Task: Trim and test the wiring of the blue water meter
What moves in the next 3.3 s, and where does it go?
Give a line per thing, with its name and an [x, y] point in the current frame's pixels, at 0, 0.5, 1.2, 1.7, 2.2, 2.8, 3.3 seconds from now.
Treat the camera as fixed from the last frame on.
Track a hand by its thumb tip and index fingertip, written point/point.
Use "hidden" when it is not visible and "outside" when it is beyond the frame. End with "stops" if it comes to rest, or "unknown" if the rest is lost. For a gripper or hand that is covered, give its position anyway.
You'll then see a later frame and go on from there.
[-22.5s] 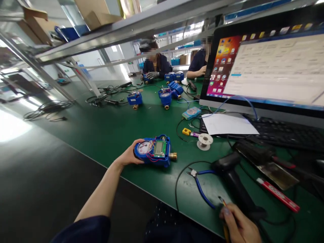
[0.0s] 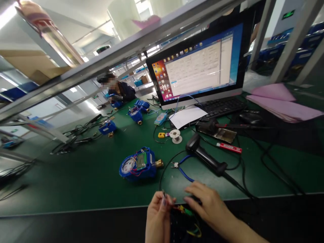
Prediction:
red lighter: [229, 147] [226, 147] [195, 171] [190, 185] [188, 187] stops
test lead with green and yellow wires: [183, 210] [181, 205] [181, 199] [179, 200] [178, 199] [178, 197] [178, 196]
left hand: [166, 198]/[167, 201] [172, 184]/[170, 180] [175, 180]/[175, 180] stops
right hand: [186, 197]/[183, 194] [229, 150]/[229, 147] [190, 177]/[189, 173] [184, 171]/[191, 194] [183, 176]/[190, 198] [183, 172]/[190, 196] [183, 172]/[191, 196]

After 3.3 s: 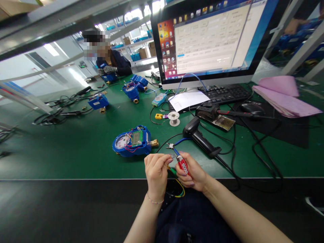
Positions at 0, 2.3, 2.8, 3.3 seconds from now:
red lighter: [182, 164] hidden hidden [208, 131]
test lead with green and yellow wires: [173, 173] hidden hidden [148, 150]
right hand: [179, 153]/[185, 174] [158, 109]/[161, 108] [155, 107]/[157, 106] [159, 141]/[165, 149]

